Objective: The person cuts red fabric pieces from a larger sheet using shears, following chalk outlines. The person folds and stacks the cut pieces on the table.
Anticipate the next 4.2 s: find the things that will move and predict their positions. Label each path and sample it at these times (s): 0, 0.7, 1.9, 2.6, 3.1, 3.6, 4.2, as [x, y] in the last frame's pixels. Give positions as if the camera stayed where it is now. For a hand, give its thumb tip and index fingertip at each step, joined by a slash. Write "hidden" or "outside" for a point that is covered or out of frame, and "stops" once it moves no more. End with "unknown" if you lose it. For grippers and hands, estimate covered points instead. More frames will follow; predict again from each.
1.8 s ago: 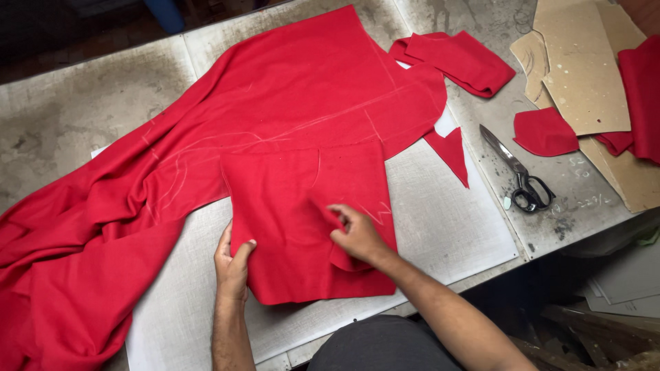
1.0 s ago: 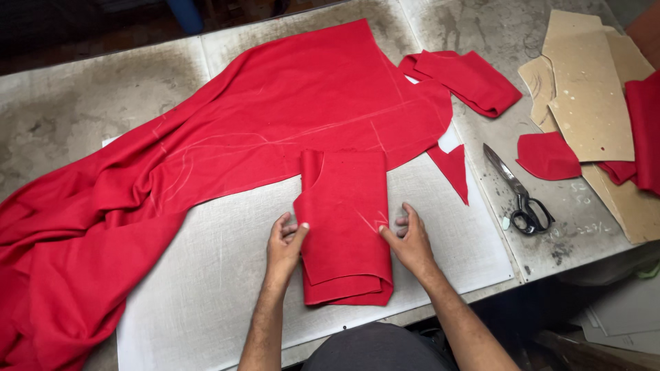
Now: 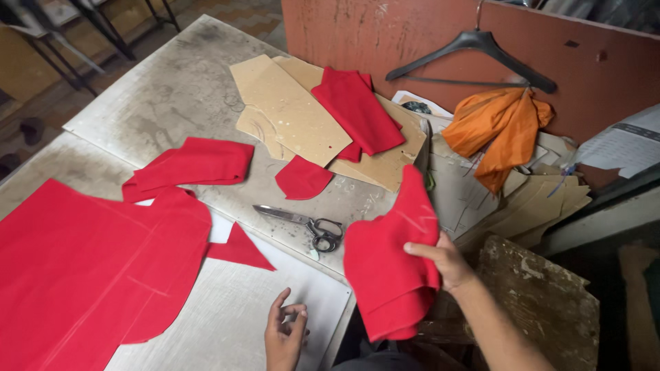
folded red fabric piece with chalk mark: [392, 263] [503, 264] hidden [490, 252] stops
folded red fabric panel: [357, 111] [357, 111] [364, 94] [148, 340] [200, 346] outside outside
curved red fabric piece: [351, 153] [351, 153] [351, 153] [347, 104] [363, 100] [314, 174] [212, 328]
left hand: [304, 312]/[287, 290] [334, 269]/[333, 251] [280, 297]/[277, 292] [188, 324]/[177, 315] outside [215, 366]/[192, 350] outside
right hand: [409, 249]/[403, 223] [494, 264]/[519, 246] [372, 72]/[365, 63] [345, 129]/[351, 117] [359, 93]/[364, 87] unknown

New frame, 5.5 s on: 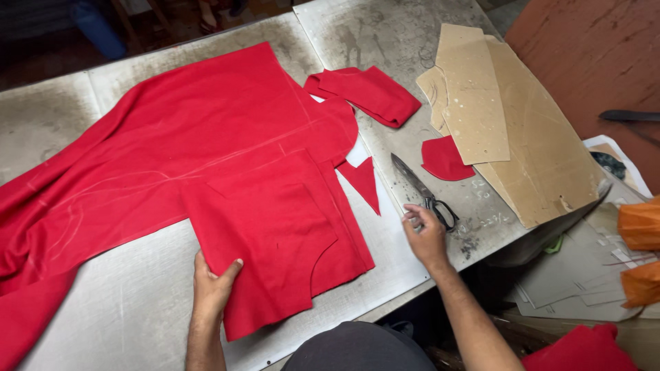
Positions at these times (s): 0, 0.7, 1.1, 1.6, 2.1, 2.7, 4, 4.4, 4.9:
folded red fabric panel: [273, 242] [322, 224] [364, 232] [460, 189] [524, 127] stops
folded red fabric scrap with narrow tail: [369, 94] [369, 94] [369, 94] [369, 94] [370, 91] [479, 96] hidden hidden hidden
left hand: [243, 255]/[221, 240] [311, 220]/[296, 215] [357, 231]/[349, 207] [383, 236]/[370, 209] [401, 139]/[398, 114] [496, 100]/[485, 72] [364, 224]/[371, 207] [175, 294]/[169, 280] [75, 278]/[60, 255]
right hand: [401, 220]/[403, 206] [419, 232]/[417, 215] [407, 245]/[390, 215] [490, 196]/[490, 174] [436, 215]/[436, 200] [460, 216]/[509, 184] [460, 254]/[464, 238] [377, 205]/[374, 188] [342, 172]/[346, 166]

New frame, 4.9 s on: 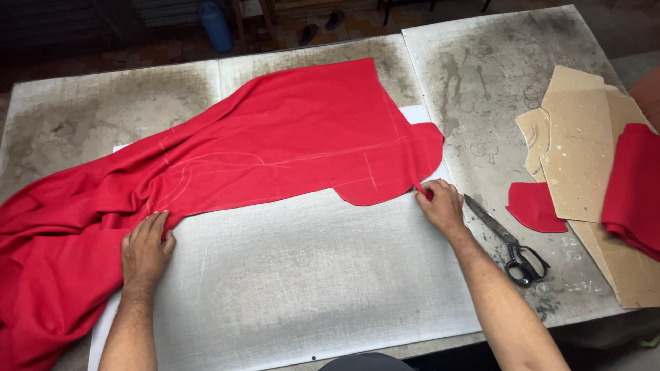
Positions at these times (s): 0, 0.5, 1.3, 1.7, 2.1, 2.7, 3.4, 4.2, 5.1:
large red fabric sheet with chalk outlines: [242, 149] [238, 172] [238, 260] [228, 253] [226, 253] [214, 255] [230, 242] [260, 251] [283, 269]
black-handled tailor shears: [511, 244] [511, 244] [511, 244] [511, 244] [511, 244] [511, 244] [511, 244] [511, 244] [541, 234]
left hand: [173, 229]/[167, 206] [121, 260]/[139, 245] [119, 250]/[130, 219] [87, 234]/[76, 229] [82, 173]/[75, 174] [212, 207]/[209, 183] [255, 256]/[255, 238] [429, 311]/[429, 295] [455, 300]/[445, 297]
right hand: [418, 194]/[423, 188] [452, 213]/[439, 204] [371, 282]/[365, 258] [326, 270]/[329, 235] [327, 272]/[330, 236] [320, 274]/[323, 237] [452, 264]/[456, 242] [507, 251]/[506, 241] [552, 253]/[560, 246]

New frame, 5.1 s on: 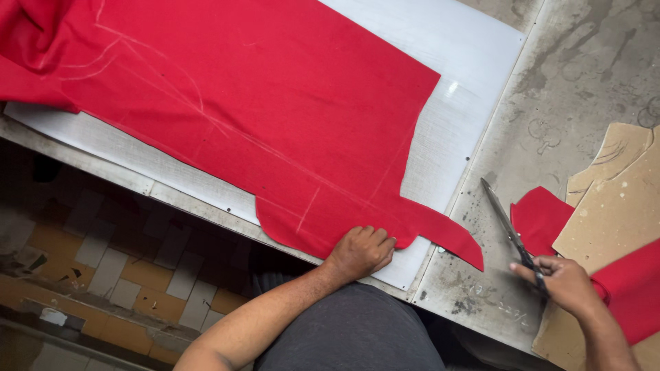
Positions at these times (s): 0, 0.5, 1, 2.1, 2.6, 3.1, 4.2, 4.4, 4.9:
large red fabric sheet with chalk outlines: [211, 88] [211, 88] [252, 108] [257, 119] [248, 120] [252, 120] stops
black-handled tailor shears: [521, 250] [493, 262] [445, 229] [391, 216] [346, 227] [344, 223] [296, 225] [297, 219] [275, 212]
left hand: [393, 249]/[386, 242] [398, 249]/[398, 239] [396, 250]/[404, 246] [397, 253]/[403, 248] [398, 254]/[406, 248] [398, 253]/[406, 247] [400, 256]/[406, 252] stops
right hand: [515, 272]/[528, 272] [505, 312]/[510, 327] [460, 283]/[474, 282] [452, 263]/[467, 265] [447, 258]/[467, 260] [448, 256]/[468, 263] [415, 244]/[433, 252] [402, 238]/[423, 245] [399, 229]/[420, 234]

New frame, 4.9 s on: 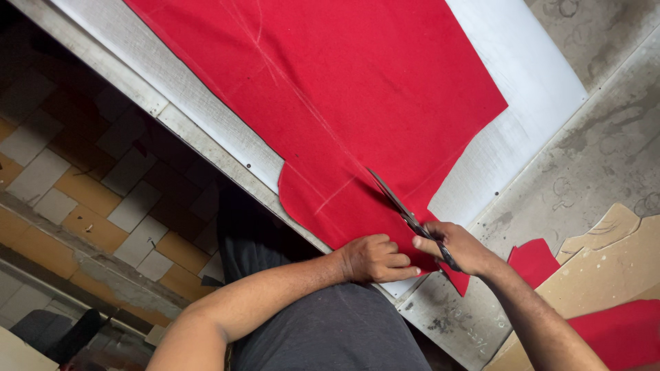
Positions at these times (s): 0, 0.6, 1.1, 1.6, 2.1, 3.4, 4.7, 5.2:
large red fabric sheet with chalk outlines: [320, 72] [327, 69] [310, 24] [313, 29] [312, 34] [310, 21] [305, 13] [304, 7]
black-handled tailor shears: [415, 224] [399, 203] [388, 193] [381, 182] [378, 179] [359, 152] [327, 109] [321, 107]
left hand: [402, 269]/[415, 268] [406, 269]/[415, 268] [297, 146]/[293, 146] [168, 20]/[153, 25] [164, 24]/[148, 31] [302, 183]/[287, 183] [303, 187]/[289, 189] [302, 187]/[288, 189]
right hand: [412, 240]/[426, 249] [397, 222]/[421, 233] [389, 207]/[400, 222] [383, 197]/[395, 213] [381, 195]/[398, 212] [363, 162]/[377, 186] [324, 126]/[351, 141] [319, 122]/[345, 140]

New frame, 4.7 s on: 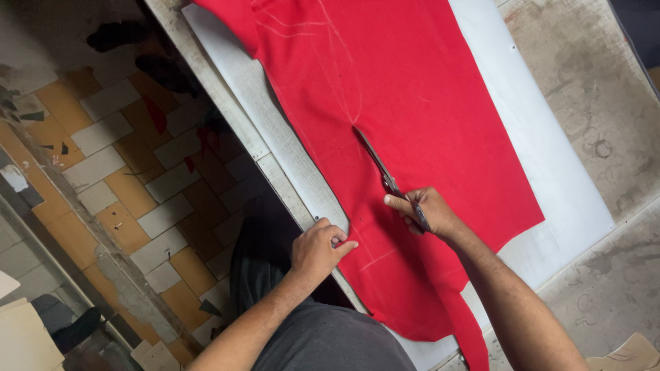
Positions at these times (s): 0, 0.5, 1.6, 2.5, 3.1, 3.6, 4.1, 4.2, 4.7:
large red fabric sheet with chalk outlines: [392, 108] [392, 104] [384, 78] [384, 80] [382, 79] [381, 74] [379, 68] [380, 63] [381, 61]
black-handled tailor shears: [392, 185] [387, 183] [337, 200] [349, 171] [364, 155] [371, 148] [379, 139] [378, 131] [379, 120]
left hand: [355, 245]/[341, 244] [355, 246]/[341, 244] [329, 144]/[329, 132] [325, 139]/[323, 132] [324, 140]/[322, 132] [322, 143]/[320, 136] [271, 65]/[252, 76] [257, 45]/[233, 41] [251, 49]/[226, 31]
right hand: [387, 199]/[406, 216] [384, 195]/[401, 214] [348, 207]/[320, 230] [341, 176]/[336, 203] [363, 161]/[359, 192] [366, 155]/[374, 181] [379, 144]/[384, 175] [379, 138]/[382, 168] [374, 130]/[388, 153]

